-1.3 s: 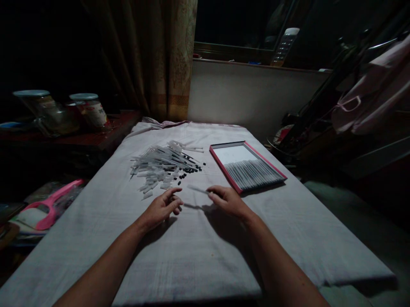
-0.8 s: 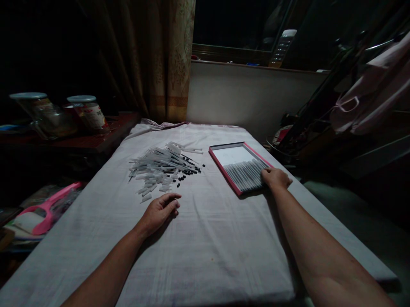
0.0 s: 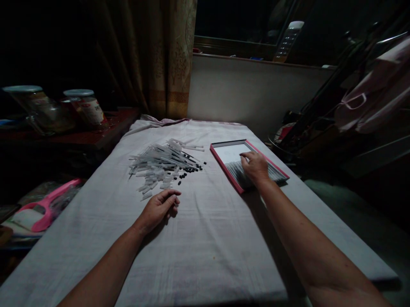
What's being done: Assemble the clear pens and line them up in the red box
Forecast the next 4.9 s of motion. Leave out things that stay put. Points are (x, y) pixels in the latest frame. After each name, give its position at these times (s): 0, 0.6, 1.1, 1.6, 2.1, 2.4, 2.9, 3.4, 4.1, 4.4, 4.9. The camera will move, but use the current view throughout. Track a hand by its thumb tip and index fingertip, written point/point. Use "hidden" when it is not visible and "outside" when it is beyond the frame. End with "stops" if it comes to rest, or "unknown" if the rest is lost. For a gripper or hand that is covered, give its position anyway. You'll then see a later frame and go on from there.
thin black ink refill: hidden (194, 161) (208, 170) (206, 178) (206, 179) (216, 172) (200, 180) hidden hidden hidden hidden
clear pen barrel: hidden hidden hidden hidden hidden (174, 164) (171, 186) (166, 192) (171, 196) (173, 198) (175, 199)
left hand: (180, 196)/(180, 195) (177, 194)/(179, 195) (170, 173)/(173, 173) (164, 161)/(167, 164) (168, 162)/(172, 165) (175, 165)/(178, 165) (168, 188)/(172, 185) (165, 196)/(167, 193) (167, 200)/(169, 197) (168, 202)/(171, 198) (170, 204)/(174, 200)
right hand: (241, 158)/(238, 156) (199, 160)/(200, 160) (213, 169)/(213, 169) (220, 169)/(220, 175) (220, 170)/(219, 176) (234, 166)/(232, 171) (220, 170)/(220, 176) (189, 189)/(184, 181) (190, 193)/(189, 192) (189, 194)/(186, 192) (190, 196)/(187, 196)

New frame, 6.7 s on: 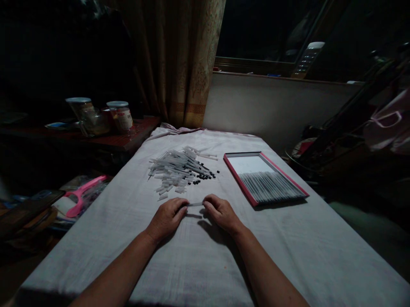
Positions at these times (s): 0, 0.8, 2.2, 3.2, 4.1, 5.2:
clear pen barrel: (192, 205) (194, 204) (213, 192) (206, 199) (200, 207) (283, 182)
clear pen cap: hidden hidden hidden (186, 198) (190, 207) hidden
left hand: (185, 208)/(189, 206) (187, 208)/(191, 206) (192, 179)/(191, 179) (188, 199)/(190, 198) (192, 209)/(195, 208) (192, 201)/(193, 198)
right hand: (204, 203)/(204, 210) (201, 205)/(198, 204) (220, 196)/(218, 196) (214, 203)/(208, 202) (207, 210)/(203, 215) (285, 183)/(283, 185)

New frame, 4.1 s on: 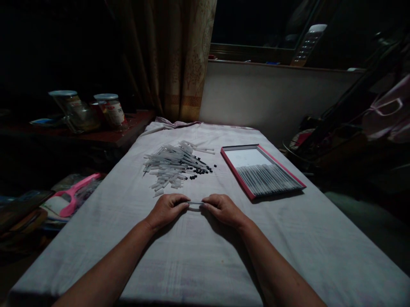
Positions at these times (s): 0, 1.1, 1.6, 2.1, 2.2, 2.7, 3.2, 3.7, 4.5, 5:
clear pen barrel: (196, 203) (280, 175) (279, 174) hidden hidden hidden hidden hidden hidden hidden
clear pen barrel: hidden hidden hidden hidden hidden (190, 164) (184, 186) (175, 183) stops
left hand: (188, 205)/(191, 204) (187, 197)/(189, 193) (188, 197)/(190, 194) (189, 194)/(190, 192) (189, 191)/(189, 190) (188, 193)/(190, 193) (181, 191)/(184, 184) (175, 186)/(178, 183) stops
right hand: (203, 206)/(200, 210) (282, 176)/(280, 177) (278, 174)/(278, 175) unknown

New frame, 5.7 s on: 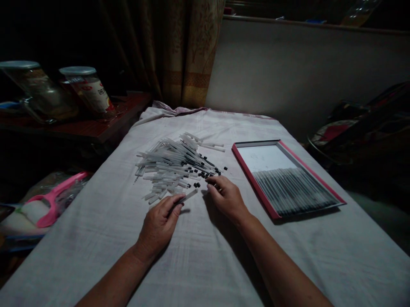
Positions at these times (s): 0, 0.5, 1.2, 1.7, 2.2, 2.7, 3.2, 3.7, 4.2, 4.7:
clear pen barrel: (181, 200) (190, 205) (191, 209) (192, 208) (191, 208) (192, 209) (193, 210) (197, 217) (212, 197) (206, 203)
small black end plug: (207, 181) (206, 201) (207, 205) (207, 205) (207, 206) hidden hidden hidden hidden hidden
clear pen cap: hidden hidden hidden hidden hidden hidden hidden hidden (157, 200) (170, 199)
left hand: (180, 205)/(184, 197) (186, 212)/(191, 204) (186, 214)/(193, 206) (186, 214)/(193, 206) (186, 214)/(192, 206) (186, 214)/(193, 207) (188, 216)/(195, 209) (191, 221)/(197, 213) (158, 206)/(158, 204) (172, 197)/(169, 192)
right hand: (207, 186)/(203, 184) (204, 204)/(204, 201) (209, 208)/(204, 207) (209, 207)/(206, 213) (209, 210)/(205, 207) (209, 207)/(207, 213) (208, 207)/(213, 222) (204, 217)/(199, 213) (222, 203)/(220, 203) (221, 209)/(213, 205)

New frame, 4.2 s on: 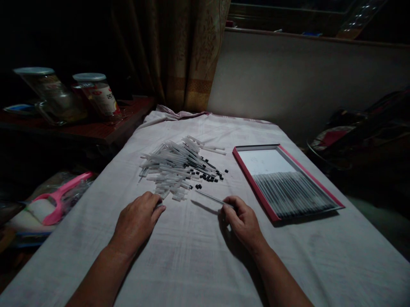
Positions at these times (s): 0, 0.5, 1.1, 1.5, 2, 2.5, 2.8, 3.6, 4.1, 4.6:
clear pen barrel: (213, 199) (208, 204) (202, 209) (199, 210) (197, 214) (199, 213) (276, 178) (311, 188) (312, 188) hidden
clear pen cap: (160, 200) (174, 199) (178, 201) (178, 203) (182, 206) (188, 208) (268, 165) hidden hidden hidden
left hand: (162, 206)/(161, 205) (176, 197)/(172, 193) (180, 199)/(177, 196) (184, 202)/(184, 201) (189, 205)/(186, 205) (193, 205)/(189, 202) (188, 200)/(184, 192) (191, 203)/(187, 197) stops
right hand: (224, 205)/(222, 205) (222, 210)/(215, 206) (218, 214)/(209, 211) (211, 217)/(203, 214) (207, 221)/(202, 229) (205, 219)/(201, 225) (278, 184)/(272, 182) (309, 185)/(309, 184) (312, 187)/(310, 186) (229, 175)/(224, 174)

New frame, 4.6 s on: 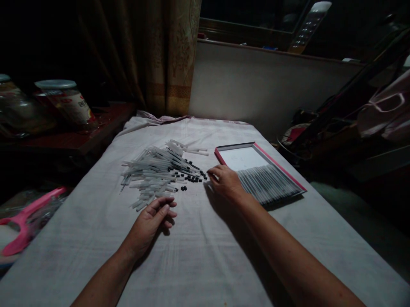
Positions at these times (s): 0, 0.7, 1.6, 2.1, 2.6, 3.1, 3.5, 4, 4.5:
clear pen barrel: hidden hidden (175, 209) (166, 206) (163, 203) (157, 202) (160, 204) (153, 198) (162, 202)
thin black ink refill: hidden hidden hidden hidden (192, 168) (191, 190) (191, 193) hidden hidden
left hand: (173, 206)/(172, 201) (169, 203)/(171, 200) (171, 214)/(175, 205) (166, 209)/(168, 203) (162, 206)/(165, 199) (158, 204)/(162, 197) (161, 206)/(166, 199) (153, 202)/(155, 194) (160, 205)/(164, 199)
right hand: (211, 175)/(207, 174) (178, 179)/(178, 179) (185, 199)/(182, 201) (184, 182)/(184, 181) (206, 179)/(200, 179) (214, 184)/(208, 187) (211, 186)/(206, 189) (187, 184)/(182, 183) (187, 191)/(187, 190)

